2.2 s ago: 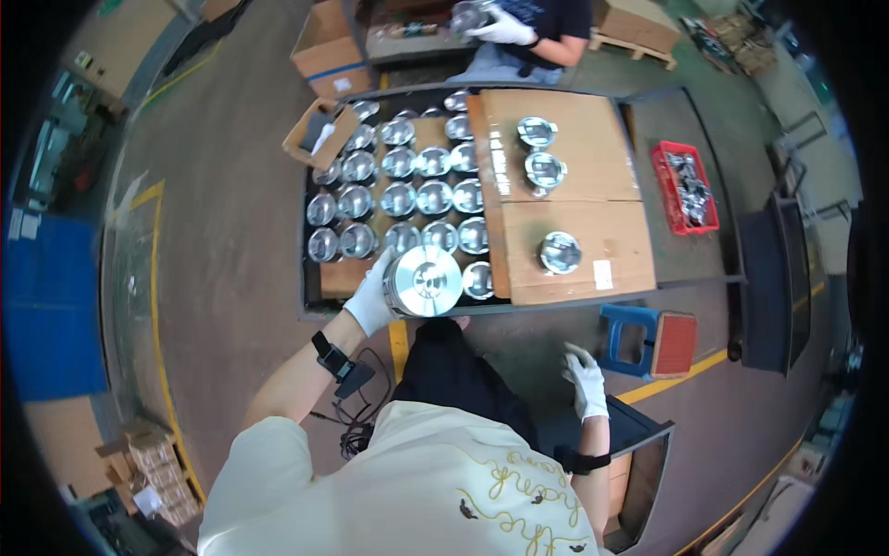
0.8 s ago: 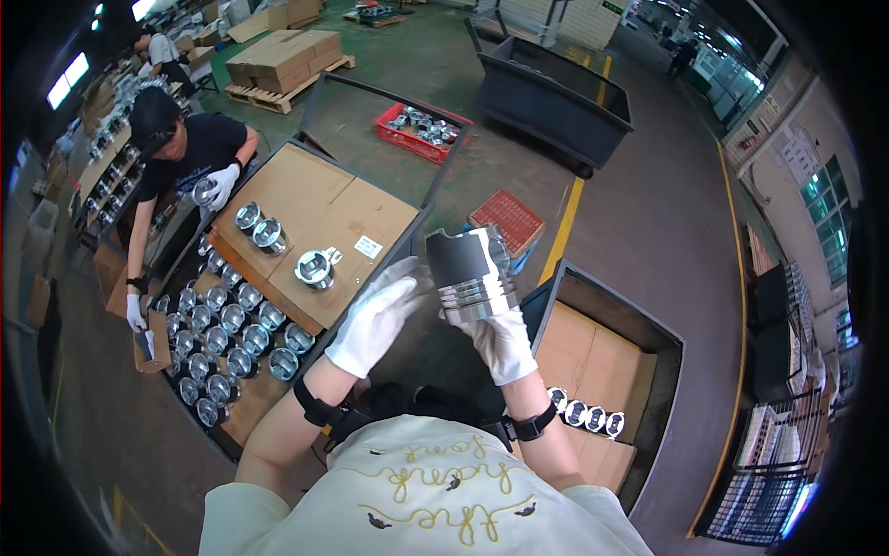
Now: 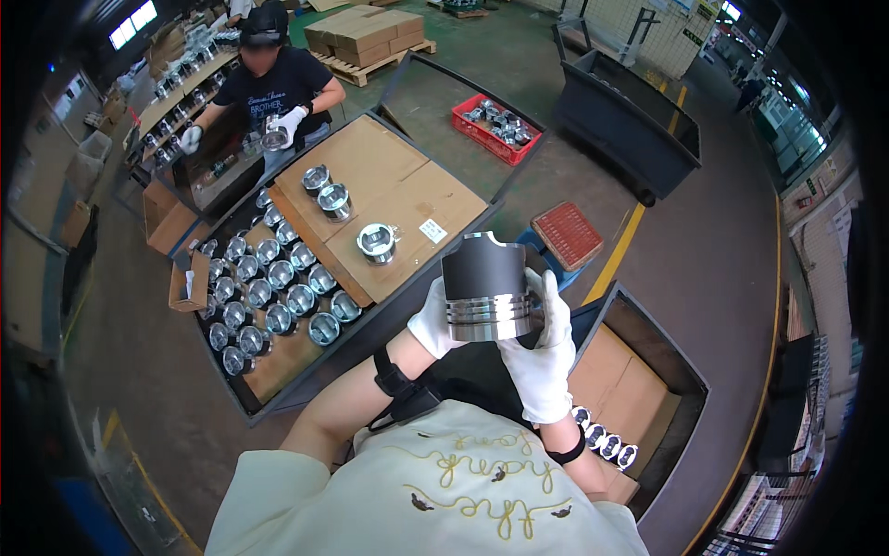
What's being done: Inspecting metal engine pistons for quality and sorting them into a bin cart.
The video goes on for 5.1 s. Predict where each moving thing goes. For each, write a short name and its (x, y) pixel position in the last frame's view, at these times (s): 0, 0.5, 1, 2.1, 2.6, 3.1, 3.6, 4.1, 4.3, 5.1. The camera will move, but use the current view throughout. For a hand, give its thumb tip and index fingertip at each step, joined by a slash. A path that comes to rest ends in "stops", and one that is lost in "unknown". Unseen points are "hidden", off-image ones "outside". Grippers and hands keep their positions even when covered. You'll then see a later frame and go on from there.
metal engine piston: (486, 288) (510, 306) (535, 377) (609, 465) (638, 403) (641, 421) (635, 428) (627, 442) (632, 417) (615, 451)
left hand: (463, 253)/(504, 253) (505, 334)/(487, 253) (502, 409)/(551, 324) (593, 476)/(604, 461) (630, 413)/(627, 405) (625, 432)/(624, 430) (598, 442)/(597, 446) (618, 449)/(621, 453) (630, 424)/(630, 423) (606, 453)/(603, 450)
right hand: (501, 325)/(548, 274) (541, 285)/(509, 260) (569, 389)/(558, 357) (604, 485)/(605, 462) (535, 488)/(539, 503) (531, 486)/(542, 498) (529, 492)/(541, 499) (523, 498)/(535, 507) (536, 485)/(547, 494) unknown

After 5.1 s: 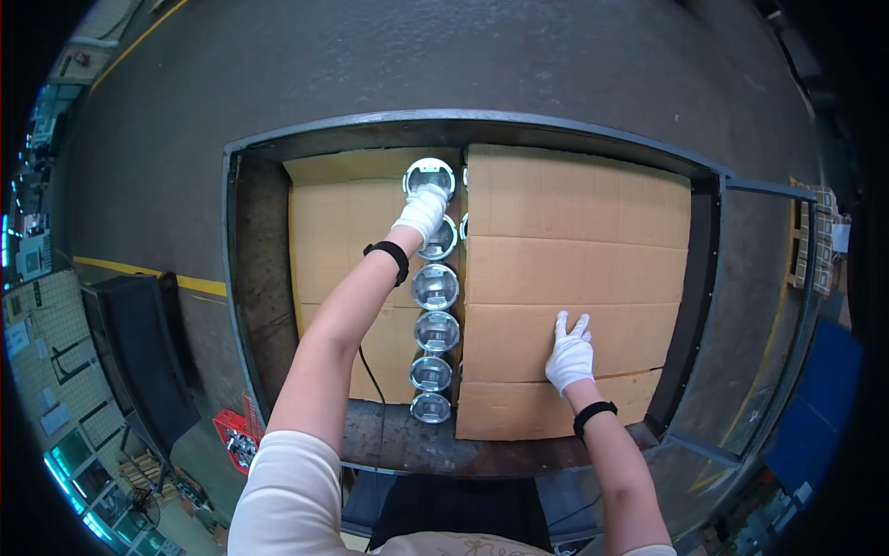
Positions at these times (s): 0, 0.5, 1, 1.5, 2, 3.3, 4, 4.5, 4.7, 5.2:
metal engine piston: hidden hidden hidden hidden hidden hidden (501, 552) (501, 552) (501, 552) (503, 531)
left hand: (441, 197)/(438, 199) (440, 191)/(442, 186) (362, 185)/(356, 177) (356, 179)/(351, 166) (396, 207)/(389, 192) (379, 506)/(373, 500) outside outside (513, 540)/(515, 533) (504, 520)/(502, 517)

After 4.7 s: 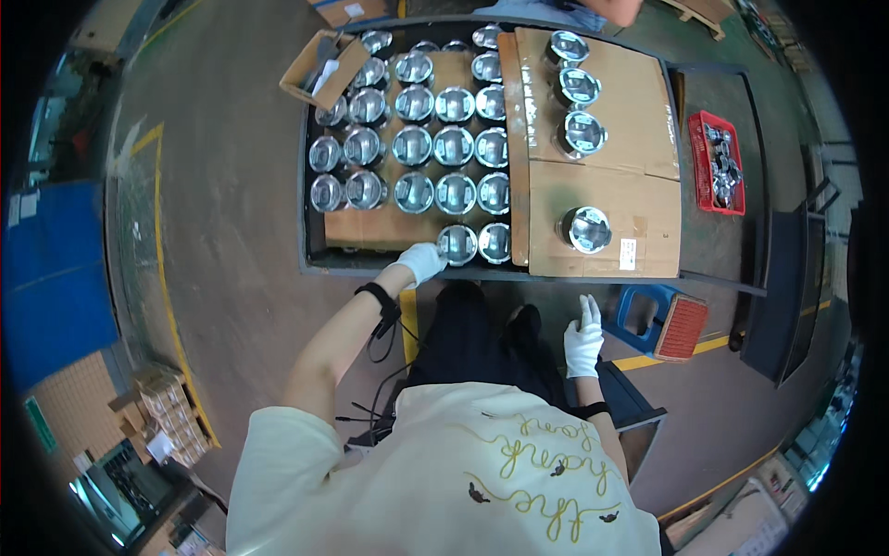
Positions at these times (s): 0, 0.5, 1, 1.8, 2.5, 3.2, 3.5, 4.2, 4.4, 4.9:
metal engine piston: (457, 245) (456, 245) (445, 248) (506, 285) (649, 398) (624, 429) (603, 374) (644, 356) (670, 391) (687, 402)
left hand: (444, 261)/(441, 258) (457, 254)/(458, 249) (451, 262)/(455, 256) (468, 231)/(503, 235) (631, 311)/(639, 320) (610, 334)/(631, 344) (596, 319)/(613, 321) (634, 306)/(652, 307) (645, 289)/(653, 290) (647, 359)/(669, 332)
right hand: (581, 326)/(586, 299) (592, 349)/(590, 333) (588, 341)/(586, 328) (599, 306)/(593, 286) (688, 410)/(662, 359) (599, 471)/(680, 447) (649, 409)/(703, 393) (646, 468)/(610, 442) (660, 448)/(615, 426) (679, 423)/(661, 372)

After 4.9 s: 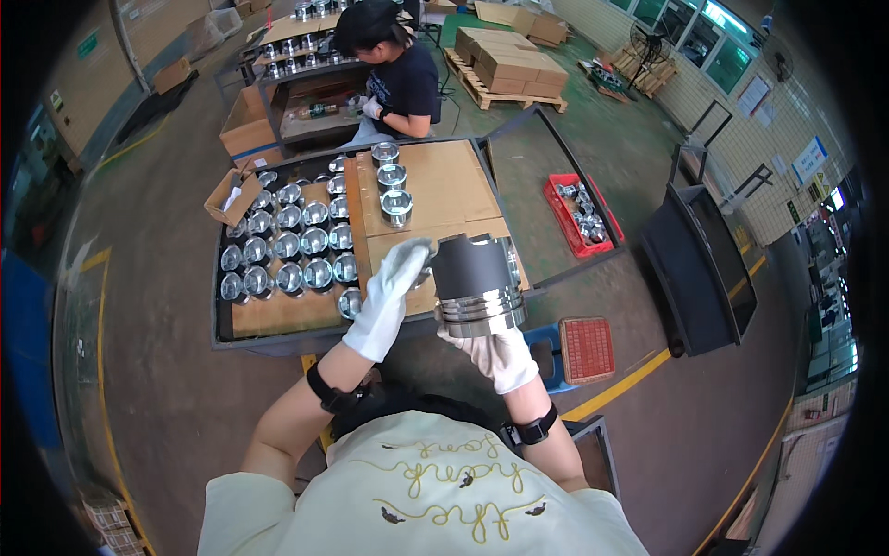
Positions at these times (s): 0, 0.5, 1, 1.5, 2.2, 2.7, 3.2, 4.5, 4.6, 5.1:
metal engine piston: (476, 285) (453, 290) (428, 297) (427, 284) (423, 290) (448, 296) (483, 338) (463, 266) (462, 266) (450, 260)
metal engine piston: (351, 303) (351, 303) (351, 303) (351, 303) (351, 303) (351, 303) (351, 303) (351, 303) (351, 303) (376, 329)
left hand: (416, 269)/(424, 243) (426, 287)/(446, 272) (415, 268)/(444, 263) (396, 276)/(415, 272) (407, 254)/(446, 258) (426, 290)/(429, 266) (489, 382)/(456, 293) (309, 309)/(303, 310) (315, 310)/(310, 311) (358, 318)/(361, 316)
right hand: (493, 314)/(456, 291) (460, 311)/(499, 259) (446, 328)/(490, 269) (453, 336)/(494, 278) (497, 307)/(505, 278) (497, 316)/(484, 286) (520, 298)/(489, 280) (461, 291)/(459, 281) (462, 292)/(458, 281) (474, 349)/(470, 337)

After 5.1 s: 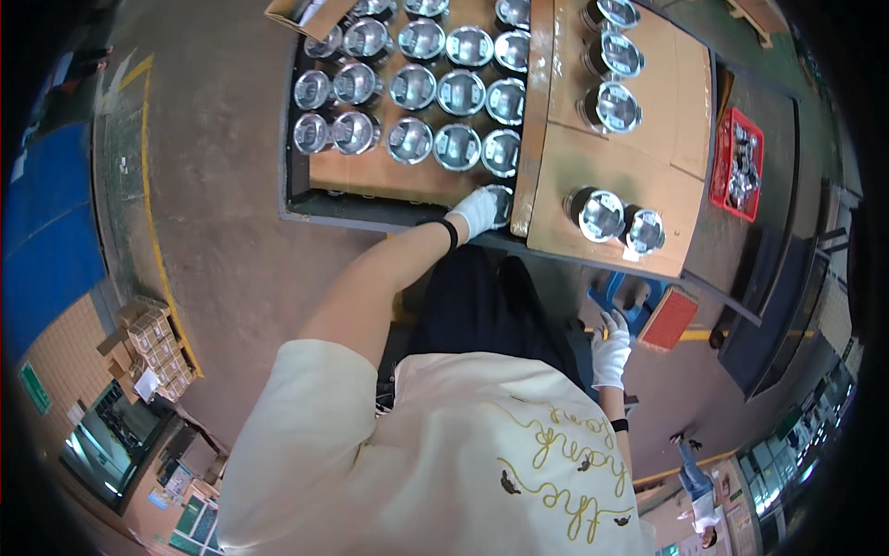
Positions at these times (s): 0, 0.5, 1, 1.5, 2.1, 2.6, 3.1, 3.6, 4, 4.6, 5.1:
metal engine piston: (495, 206) (475, 203) (477, 263) (588, 351) (648, 447) (603, 421) (525, 390) (568, 395) (615, 372) (644, 419) (660, 403)
left hand: (486, 214)/(489, 207) (473, 216)/(480, 212) (472, 213)/(467, 213) (571, 302)/(594, 302) (636, 479)/(633, 470) (612, 369)/(632, 373) (473, 345)/(495, 319) (558, 351)/(585, 357) (620, 331)/(639, 342) (653, 427)/(664, 383) (609, 431)/(627, 386)
right hand: (599, 320)/(603, 305) (585, 328)/(587, 318) (600, 306)/(604, 295) (615, 420)/(608, 385) (678, 433)/(648, 405) (587, 445)/(649, 451) (516, 435)/(522, 436) (595, 427)/(632, 397) (611, 443)/(600, 396) (639, 420)/(616, 390) (649, 424)/(635, 388)

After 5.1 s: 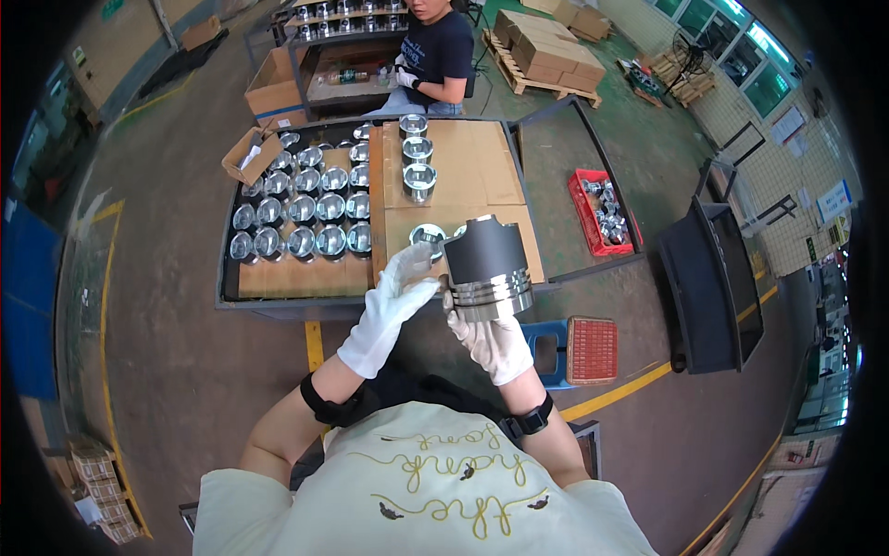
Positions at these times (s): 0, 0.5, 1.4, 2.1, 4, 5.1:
metal engine piston: (488, 270) (495, 272) (469, 290) (456, 291) (443, 211) (463, 206)
left hand: (431, 285)/(426, 249) (448, 287)/(437, 250) (439, 280)/(465, 277) (444, 261)/(475, 267) (447, 222)/(450, 223) (320, 291)/(312, 291)
right hand: (496, 296)/(461, 277) (507, 293)/(460, 278) (481, 319)/(534, 265) (468, 334)/(532, 277) (447, 277)/(449, 271) (443, 359)/(441, 356)

